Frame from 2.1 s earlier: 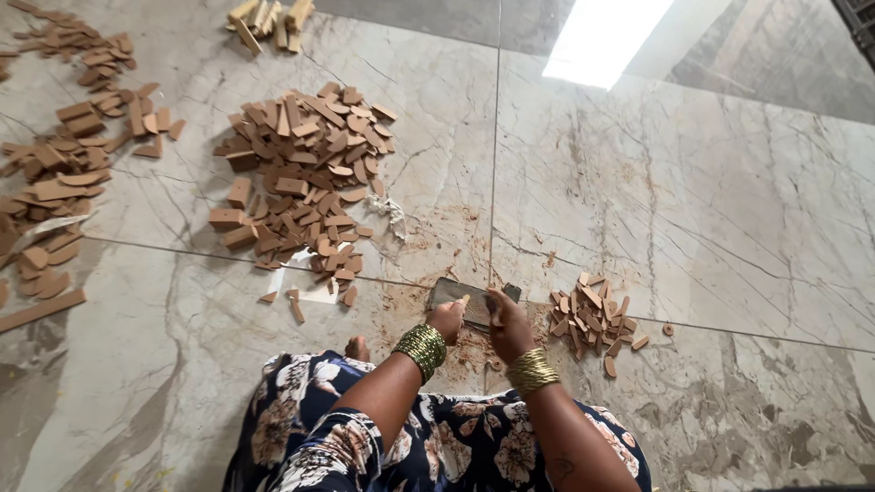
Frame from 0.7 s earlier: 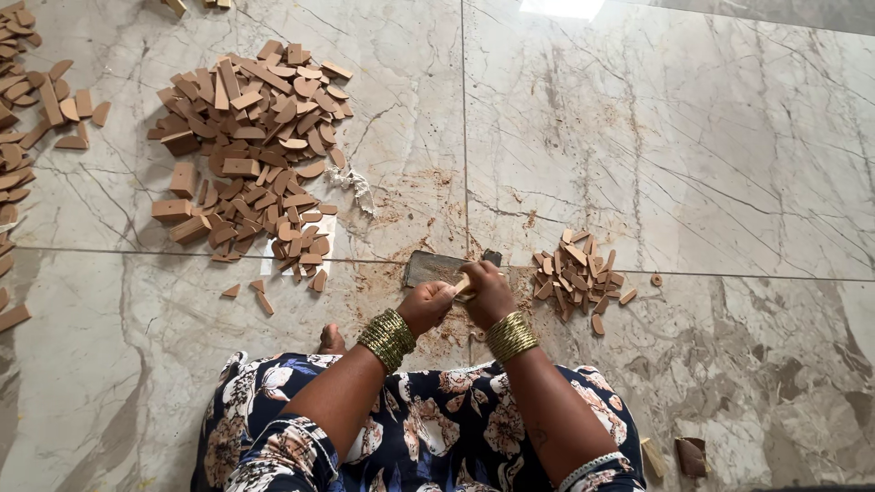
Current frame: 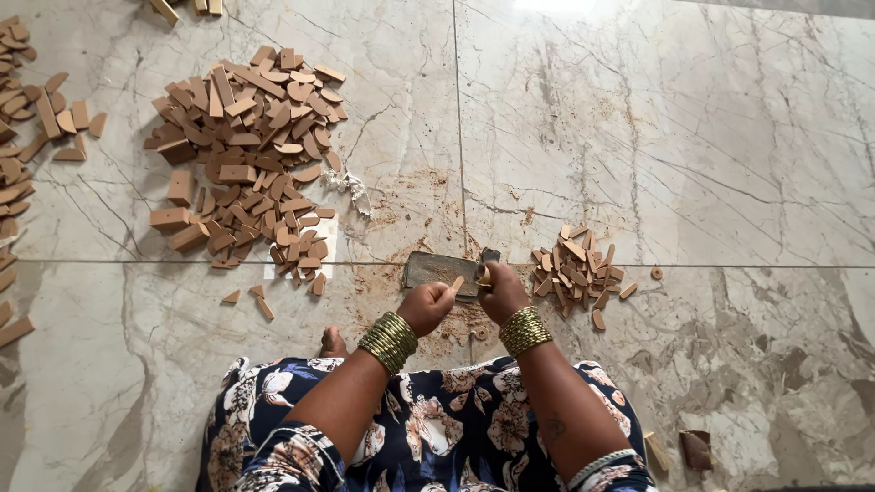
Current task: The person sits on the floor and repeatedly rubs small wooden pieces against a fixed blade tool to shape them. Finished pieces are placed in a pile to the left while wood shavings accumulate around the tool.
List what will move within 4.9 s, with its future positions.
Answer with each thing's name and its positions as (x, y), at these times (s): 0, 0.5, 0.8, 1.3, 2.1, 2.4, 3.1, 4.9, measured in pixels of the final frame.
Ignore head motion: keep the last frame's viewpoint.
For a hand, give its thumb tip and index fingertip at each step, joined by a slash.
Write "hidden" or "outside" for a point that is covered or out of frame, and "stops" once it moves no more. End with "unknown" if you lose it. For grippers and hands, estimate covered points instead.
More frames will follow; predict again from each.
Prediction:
curled piece of sandpaper: (483, 276) (472, 288) (450, 301) (449, 296) (474, 279) (446, 296) (474, 287) (454, 303)
small flat wooden piece: (457, 284) (456, 289) (450, 290) (441, 293) (447, 281) (447, 284) (448, 293) hidden
left hand: (457, 293)/(451, 309) (448, 291)/(442, 295) (445, 297)/(440, 298) (440, 287)/(442, 288) (435, 283)/(440, 296) (439, 297)/(446, 305) (434, 291)/(441, 304) (299, 247)/(300, 242)
right hand: (481, 280)/(479, 265) (477, 298)/(476, 284) (453, 300)/(449, 284) (454, 299)/(451, 275) (476, 291)/(472, 267) (449, 302)/(444, 281) (478, 303)/(474, 285) (454, 308)/(451, 300)

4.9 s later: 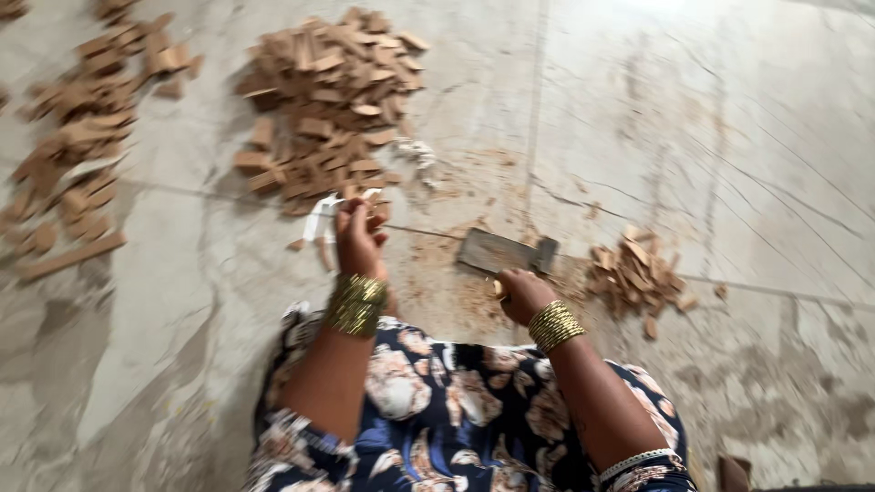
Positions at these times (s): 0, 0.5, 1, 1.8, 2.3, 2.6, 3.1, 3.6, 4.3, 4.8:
curled piece of sandpaper: (499, 288) hidden hidden (521, 310) (527, 301) (500, 294) (492, 306) (504, 297) (540, 276) (505, 292)
left hand: (361, 208)/(363, 204) (514, 255)/(506, 246) (512, 241)/(513, 234) (502, 289)/(508, 300) (490, 282)/(497, 296) (490, 288)/(499, 302) (484, 284)/(492, 299) (488, 286)/(499, 303) (492, 282)/(499, 295) (488, 275)/(495, 284)
right hand: (498, 293)/(496, 285) (405, 268)/(394, 257) (494, 287)/(499, 267) (505, 309)/(510, 293) (513, 297)/(525, 272) (498, 298)/(504, 270) (490, 303)/(492, 274) (498, 297)/(502, 272) (534, 285)/(533, 264) (514, 308)/(500, 287)

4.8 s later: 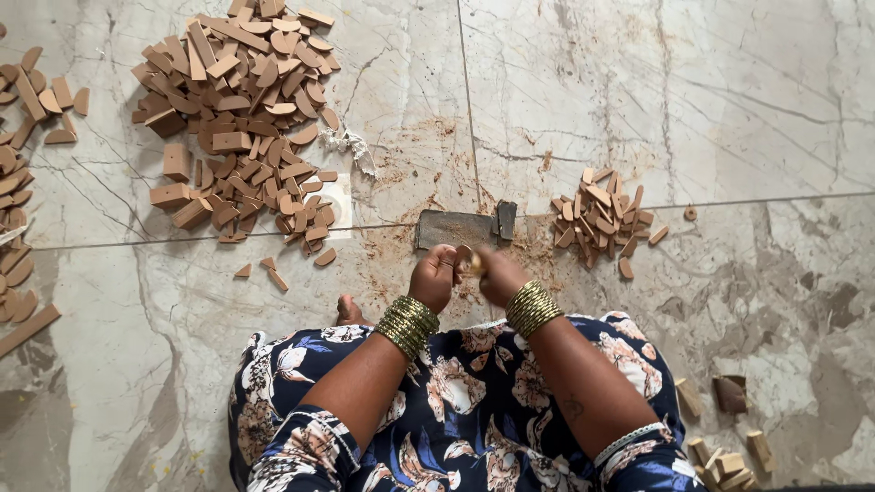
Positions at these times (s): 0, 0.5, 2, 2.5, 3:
curled piece of sandpaper: (476, 262) (470, 275) (457, 267) (475, 252) (475, 261)
left hand: (453, 250)/(463, 257) (453, 251)/(464, 256) (448, 257)/(456, 268) (450, 249)/(458, 269) (461, 269)/(466, 271)
right hand: (488, 277)/(470, 257) (474, 282)/(464, 268) (463, 275)/(453, 240) (472, 261)/(474, 231) (481, 276)/(479, 254)

